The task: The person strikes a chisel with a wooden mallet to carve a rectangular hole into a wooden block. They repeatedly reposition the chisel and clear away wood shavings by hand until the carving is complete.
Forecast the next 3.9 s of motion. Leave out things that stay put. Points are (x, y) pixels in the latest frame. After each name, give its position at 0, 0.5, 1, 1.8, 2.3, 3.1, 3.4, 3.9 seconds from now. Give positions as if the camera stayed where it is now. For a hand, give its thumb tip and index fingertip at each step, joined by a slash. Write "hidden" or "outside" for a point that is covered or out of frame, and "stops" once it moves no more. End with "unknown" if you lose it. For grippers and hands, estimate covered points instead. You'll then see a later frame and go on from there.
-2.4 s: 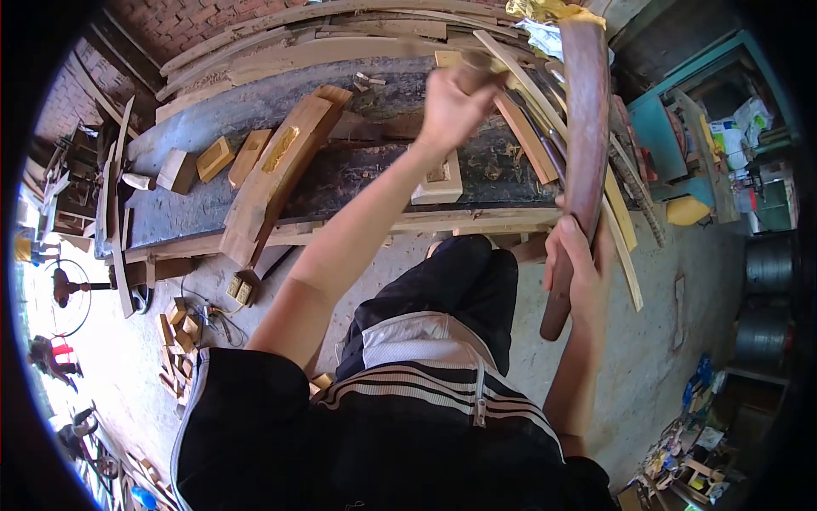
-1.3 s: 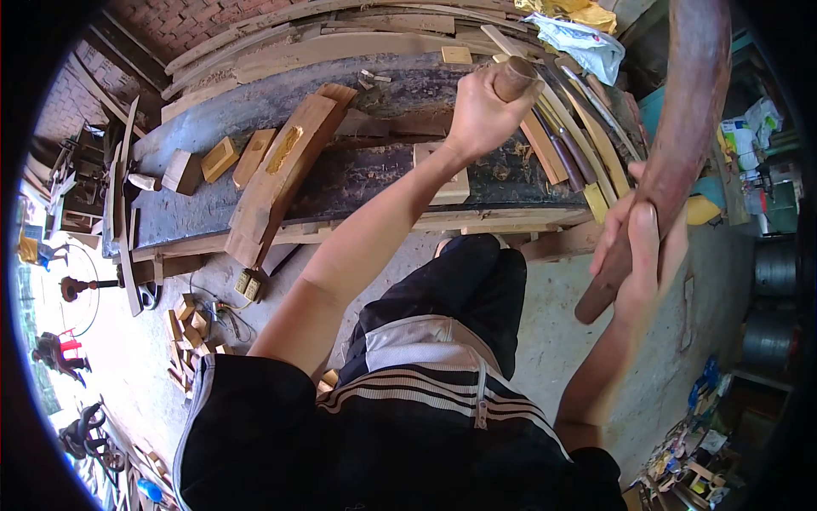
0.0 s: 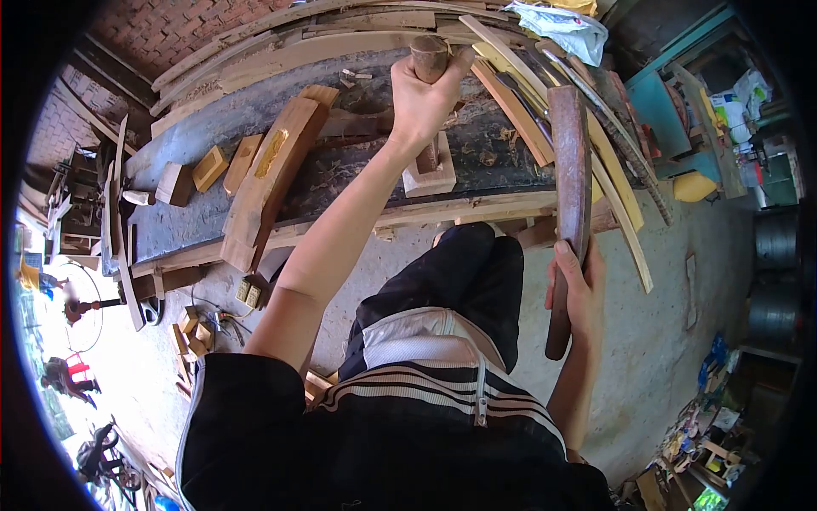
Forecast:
dark wooden club mallet: (573, 204) (660, 141) (550, 120) (574, 198) (619, 138) (579, 187) (585, 203) (648, 157)
wooden-handled chisel: (429, 66) (505, 95) (506, 104) (439, 77) (500, 95) (394, 49) (434, 73) (503, 136)
left hand: (466, 57)/(457, 83) (532, 99)/(521, 88) (534, 111)/(522, 89) (479, 69)/(470, 93) (528, 98)/(513, 88) (435, 32)/(424, 59) (472, 60)/(458, 91) (530, 136)/(511, 139)
right hand: (564, 240)/(560, 235) (614, 194)/(612, 167) (550, 183)/(572, 152) (563, 239)/(561, 240) (589, 182)/(596, 149) (570, 229)/(570, 219) (574, 237)/(570, 233) (614, 226)/(608, 194)

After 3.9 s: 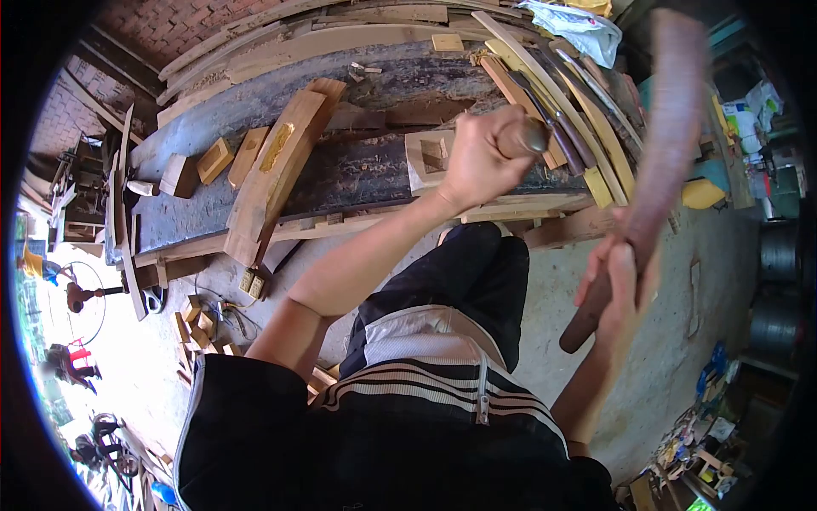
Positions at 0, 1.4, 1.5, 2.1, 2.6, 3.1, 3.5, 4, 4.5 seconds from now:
dark wooden club mallet: (664, 172) (595, 204) (591, 204) (581, 147) (579, 181) (591, 223) (581, 220) (584, 226) (578, 218)
wooden-handled chisel: (514, 141) (446, 67) (449, 71) (509, 118) (409, 52) (367, 170) (371, 158) (457, 71) (490, 119)
pale wooden block with rectangular hole: (430, 160) (430, 160) (430, 160) (430, 160) (430, 160) (439, 166) (438, 165) (406, 158) (406, 158)
left hand: (542, 142)/(522, 144) (485, 60)/(472, 91) (487, 66)/(474, 94) (532, 128)/(525, 111) (445, 44)/(433, 66) (437, 184)/(430, 126) (442, 161)/(413, 114) (520, 82)/(495, 84) (543, 144)/(530, 119)
right hand: (625, 242)/(619, 208) (574, 258)/(576, 248) (571, 255)/(572, 243) (557, 222)/(580, 195) (558, 241)/(566, 224) (572, 263)/(575, 255) (565, 260)/(568, 254) (566, 263)/(567, 257) (562, 257)/(562, 252)

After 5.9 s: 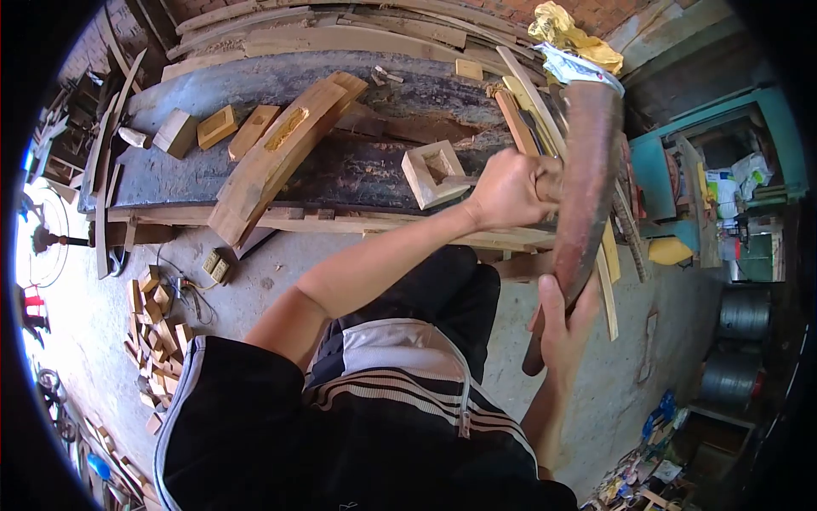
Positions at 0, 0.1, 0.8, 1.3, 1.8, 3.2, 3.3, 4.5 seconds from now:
dark wooden club mallet: (583, 211) (602, 225) (598, 245) (620, 205) (622, 219) (661, 169) (671, 169) (599, 231)
wooden-handled chisel: (546, 187) (532, 146) (519, 126) (548, 207) (526, 107) (524, 120) (541, 138) (503, 94)
left hand: (554, 196)/(549, 185) (543, 160)/(538, 157) (547, 135)/(529, 143) (547, 216)/(548, 200) (544, 128)/(536, 133) (545, 135)/(539, 130) (560, 152)/(552, 140) (533, 105)/(523, 116)
right hand: (545, 277)/(564, 254) (559, 278)/(571, 261) (569, 286)/(568, 273) (572, 277)/(581, 252) (570, 282)/(589, 255) (614, 224)/(609, 196) (603, 218)/(610, 188) (565, 275)/(569, 263)

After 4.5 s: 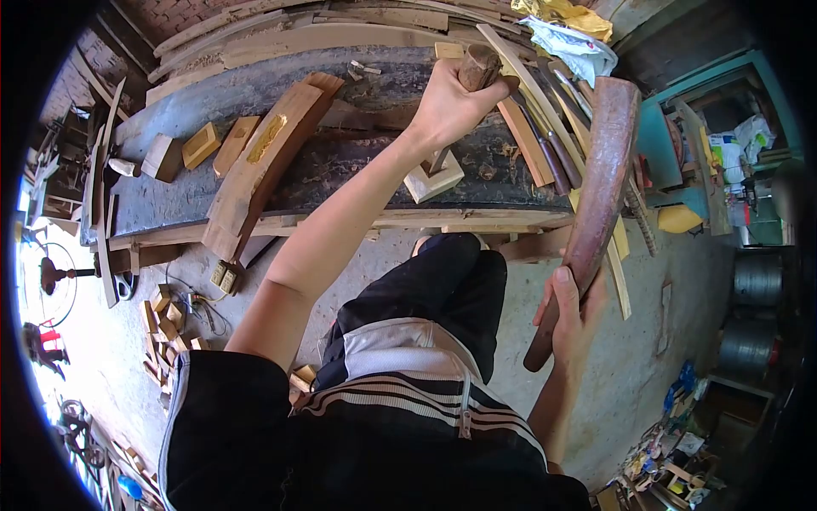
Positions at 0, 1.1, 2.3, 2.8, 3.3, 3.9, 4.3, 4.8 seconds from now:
dark wooden club mallet: (597, 215) (571, 247) (565, 259) (576, 250) (571, 241) (574, 189) (569, 209) (596, 228)
wooden-handled chisel: (475, 74) (390, 117) (382, 165) (444, 80) (453, 104) (530, 209) (525, 209) (427, 63)
pale wooden block with rectangular hole: (433, 172) (433, 172) (418, 167) (409, 168) stops
left hand: (510, 82)/(501, 95) (433, 137)/(452, 118) (419, 196)/(388, 134) (497, 66)/(475, 93) (503, 109)/(480, 125) (532, 222)/(544, 197) (531, 224)/(540, 199) (476, 62)/(456, 80)
right hand: (561, 267)/(568, 251) (550, 285)/(552, 281) (545, 287)/(551, 289) (549, 287)/(558, 288) (543, 286)/(555, 284) (570, 286)/(583, 255) (538, 289)/(556, 267) (551, 290)/(567, 269)

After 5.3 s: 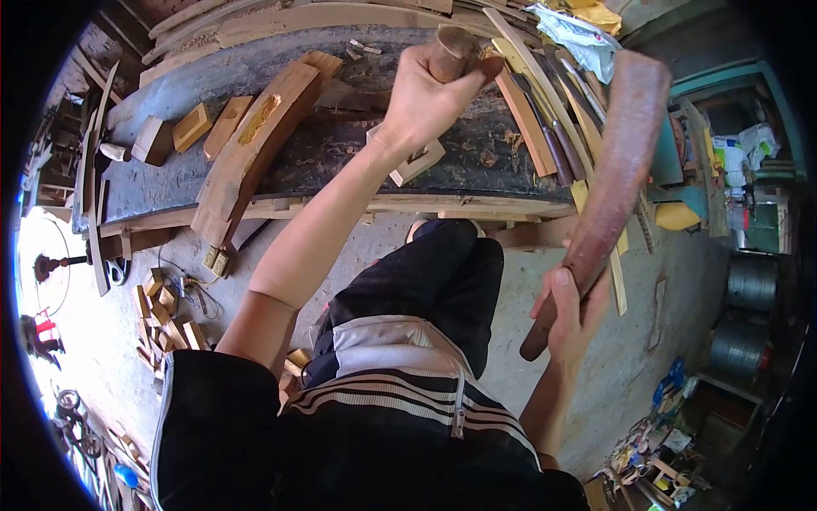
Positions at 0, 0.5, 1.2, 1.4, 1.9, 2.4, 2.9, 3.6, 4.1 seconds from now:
dark wooden club mallet: (613, 198) (594, 168) (600, 201) (590, 208) (703, 217) (549, 182) (580, 219) (576, 222) (623, 165)
wooden-handled chisel: (449, 61) (537, 165) (407, 44) (423, 56) (504, 138) (505, 187) (356, 50) (396, 38) (478, 62)
left hand: (493, 67)/(478, 83) (537, 177)/(533, 157) (460, 38)/(436, 62) (474, 52)/(449, 75) (532, 147)/(514, 146) (516, 195)/(527, 178) (400, 21)/(390, 48) (432, 19)/(406, 22) (518, 67)/(475, 42)
right hand: (563, 267)/(568, 238) (568, 250)/(573, 227) (554, 274)/(566, 252) (550, 276)/(562, 252) (600, 267)/(608, 222) (523, 273)/(555, 238) (542, 284)/(555, 260) (542, 281)/(551, 263) (581, 237)/(591, 207)

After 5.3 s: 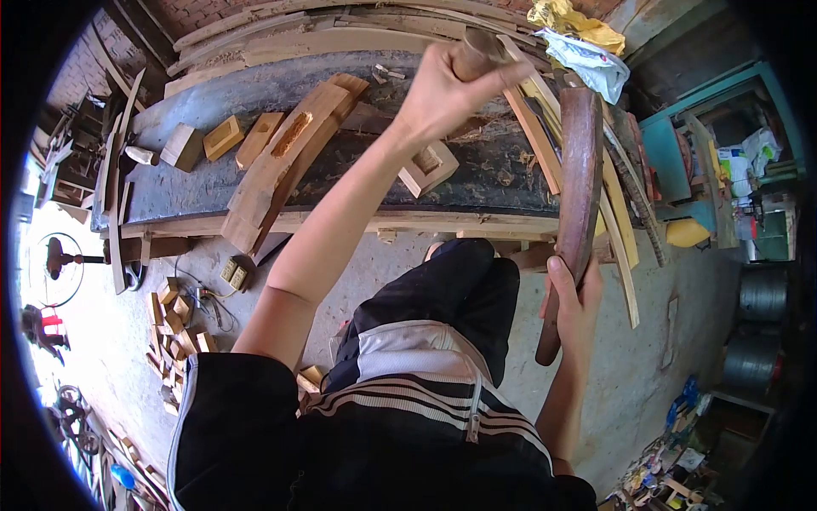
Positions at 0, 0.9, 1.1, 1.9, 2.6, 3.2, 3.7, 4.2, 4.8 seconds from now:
dark wooden club mallet: (578, 211) (616, 206) (653, 199) (573, 205) (584, 245) (690, 193) (573, 181) (589, 247) (586, 253)
wooden-handled chisel: (472, 61) (533, 200) (542, 195) (533, 197) (451, 64) (538, 163) (535, 177) (405, 66) (391, 175)
pale wooden block with rectangular hole: (426, 166) (426, 166) (426, 166) (426, 166) (426, 166) (426, 166) (426, 166) (426, 166) (457, 165)
left hand: (522, 78)/(483, 95) (553, 215)/(531, 197) (549, 210)/(537, 188) (541, 203)/(548, 185) (487, 64)/(467, 74) (551, 180)/(544, 166) (551, 187)/(544, 170) (448, 55)/(447, 49) (456, 182)/(430, 132)
right hand: (556, 257)/(560, 247) (579, 262)/(585, 249) (582, 266)/(589, 243) (546, 274)/(570, 248) (554, 293)/(564, 276) (619, 246)/(627, 218) (552, 252)/(564, 232) (569, 284)/(570, 276) (566, 285)/(562, 281)

